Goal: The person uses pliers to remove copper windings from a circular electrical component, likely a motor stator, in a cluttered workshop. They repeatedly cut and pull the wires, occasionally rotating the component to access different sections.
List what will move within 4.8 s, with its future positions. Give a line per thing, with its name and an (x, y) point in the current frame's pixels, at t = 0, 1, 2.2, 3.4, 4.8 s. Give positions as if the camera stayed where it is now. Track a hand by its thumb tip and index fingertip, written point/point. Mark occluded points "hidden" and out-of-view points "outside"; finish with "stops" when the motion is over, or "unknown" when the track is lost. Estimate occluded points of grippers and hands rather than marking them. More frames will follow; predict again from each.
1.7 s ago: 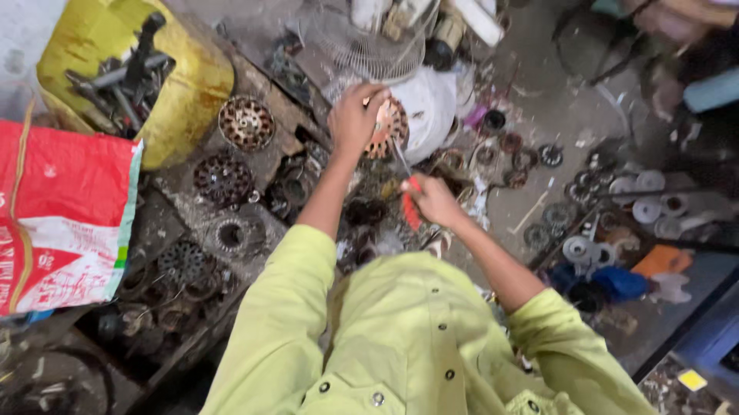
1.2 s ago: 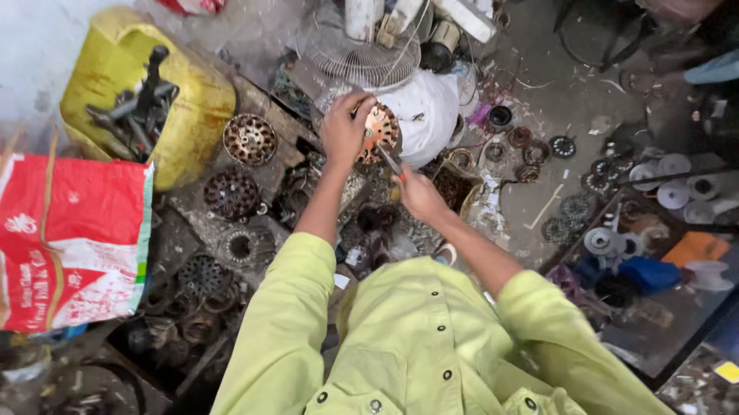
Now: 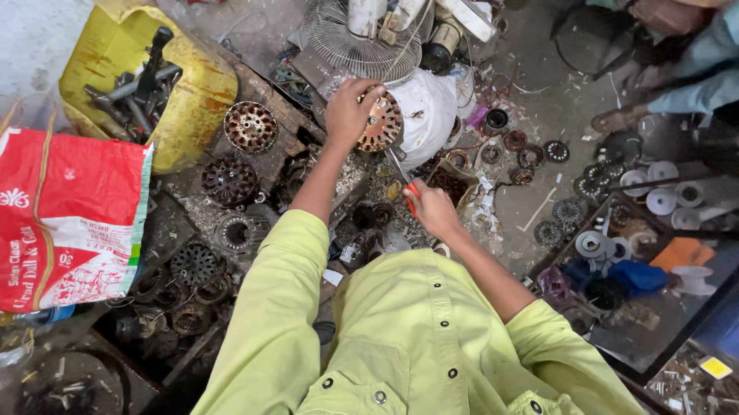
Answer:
orange-handled needle-nose pliers: (406, 184) (393, 186) (482, 271) (420, 173) (400, 173)
left hand: (384, 91)/(380, 87) (386, 94)/(380, 91) (375, 95)/(371, 93) (381, 82)/(367, 74) (372, 87)/(367, 84)
right hand: (405, 190)/(412, 191) (386, 177)/(385, 187) (470, 247)/(474, 244) (419, 177)/(425, 177) (398, 168)/(394, 178)

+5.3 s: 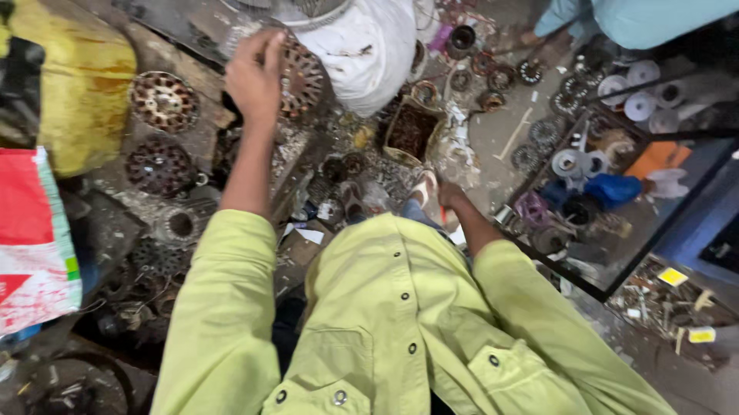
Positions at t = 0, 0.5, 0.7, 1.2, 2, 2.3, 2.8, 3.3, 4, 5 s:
round motor stator with copper windings and shaft: (289, 81) (289, 69) (293, 69) (297, 64) (297, 71) (306, 74) (291, 65) (300, 73) (301, 71) hidden
orange-handled needle-nose pliers: (445, 210) (414, 162) (366, 139) (354, 121) (337, 131) (388, 161) (476, 228) (379, 142) (354, 136) hidden
left hand: (282, 37)/(274, 32) (280, 28)/(272, 17) (285, 20)/(280, 18) (289, 27)/(287, 23) (294, 34)/(289, 30) (298, 30)/(290, 27) (259, 22)/(251, 23) (298, 22)/(290, 20) (296, 23)/(292, 23) unknown
right hand: (434, 184)/(436, 190) (410, 156)/(411, 155) (364, 143)/(370, 142) (356, 132)/(362, 128) (334, 132)/(342, 132) (387, 158)/(386, 149) (466, 204)/(463, 210) (378, 146)/(381, 147) (350, 130)/(352, 144) (325, 161)/(342, 164)

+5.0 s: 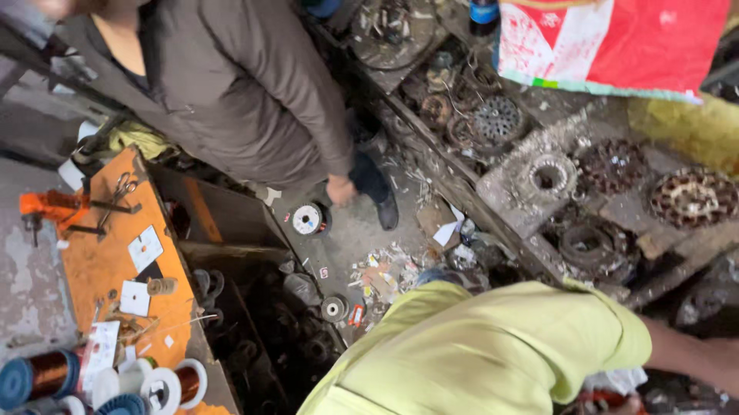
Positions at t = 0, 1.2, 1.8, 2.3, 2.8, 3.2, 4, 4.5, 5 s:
right hand: (632, 369)/(617, 378) (637, 360)/(641, 368) outside outside outside outside outside outside outside

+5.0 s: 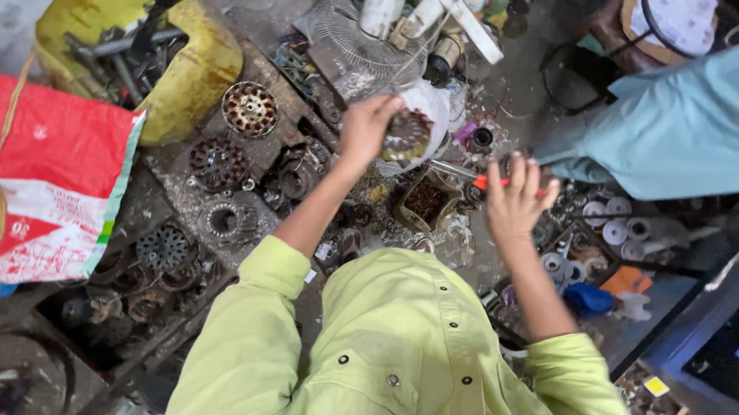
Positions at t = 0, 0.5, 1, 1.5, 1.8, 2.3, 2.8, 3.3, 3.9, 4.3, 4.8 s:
round motor stator with copper windings and shaft: (403, 134) (402, 105) (395, 101) (395, 101) (395, 101) (395, 101) (395, 101) (395, 101) (395, 101) (395, 101) (383, 103)
orange-handled needle-nose pliers: (479, 180) (514, 250) (466, 229) (318, 145) (272, 114) (292, 107) stops
tin snips with black and red handles: (150, 23) (150, 23) (150, 23) (150, 23) (150, 23) (150, 23) (184, 50) (261, 94) (404, 175) (494, 216) (429, 194)
left hand: (402, 103)/(405, 107) (404, 100)/(404, 90) (367, 141)/(351, 117) (266, 232)/(260, 222) (231, 220)/(228, 208) (127, 106)/(122, 93) (190, 60)/(173, 54) (143, 10)/(146, 5) (398, 216)/(391, 200) (392, 130)/(369, 95) (396, 81)/(393, 72)
right hand: (505, 179)/(500, 162) (496, 251)/(503, 244) (464, 241)/(462, 232) (323, 156)/(328, 146) (295, 143)/(290, 118) (402, 220)/(402, 215) (434, 255)/(435, 262) (467, 237)/(468, 234) (372, 200)/(402, 138) (485, 209)/(494, 201) (420, 206)/(417, 189)

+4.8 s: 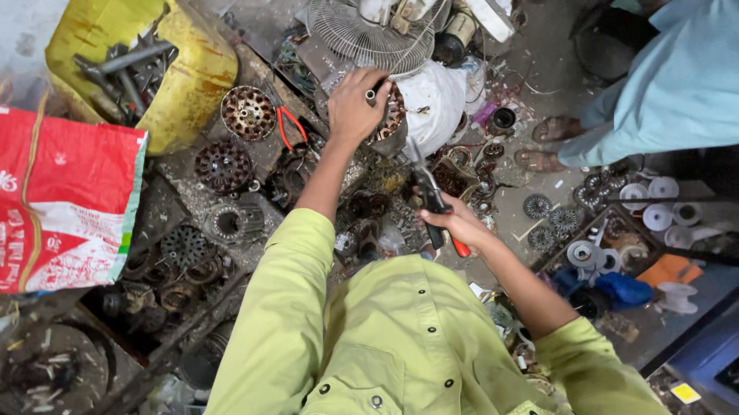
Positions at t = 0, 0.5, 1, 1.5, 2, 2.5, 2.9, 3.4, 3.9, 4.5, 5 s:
tin snips with black and red handles: (434, 202) (437, 183) (432, 172) (423, 186) (412, 174) (422, 170) (426, 181) (420, 171) (421, 182) (415, 178) (413, 189)
right hand: (426, 215)/(422, 196) (429, 197)/(416, 194) (432, 198)/(420, 195) (414, 200)/(413, 195) (408, 194)/(417, 188) (415, 188)/(424, 186) (419, 197)/(410, 196) (418, 185)/(424, 182) (412, 196)/(405, 202) (407, 200)/(414, 185) (408, 190)/(394, 201)

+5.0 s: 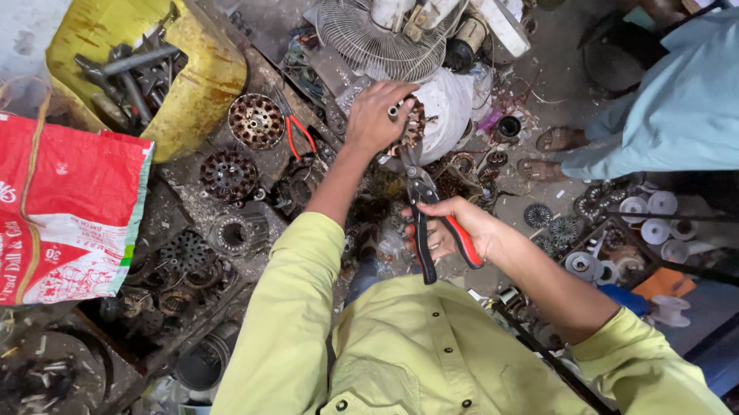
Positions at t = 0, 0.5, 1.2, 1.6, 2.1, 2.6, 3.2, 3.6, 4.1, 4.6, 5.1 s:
round motor stator with copper windings and shaft: (394, 124) (403, 128) (397, 120) (392, 125) (388, 115) (391, 117) (398, 123) (400, 124) (403, 125) (384, 105) (384, 105)
tin snips with black and red handles: (430, 207) (435, 189) (429, 197) (452, 228) (441, 211) (444, 197) (433, 200) (431, 195) (447, 224) (319, 202) (48, 53)
left hand: (411, 102)/(415, 86) (418, 101)/(421, 87) (415, 97)/(416, 83) (407, 105)/(407, 74) (399, 98)/(399, 75) (401, 98)/(401, 78) (404, 101)/(411, 87) (408, 105)/(415, 92) (418, 109)/(397, 62) (272, 182)/(313, 171) (171, 94)/(171, 94)
right hand: (423, 208)/(408, 217) (429, 202)/(439, 186) (415, 210)/(409, 207) (441, 244)/(448, 225) (431, 231)/(424, 214) (433, 206)/(418, 212) (425, 212)/(429, 209) (426, 212)/(435, 203) (427, 229)/(429, 216) (381, 207)/(376, 183) (460, 211)/(449, 207)

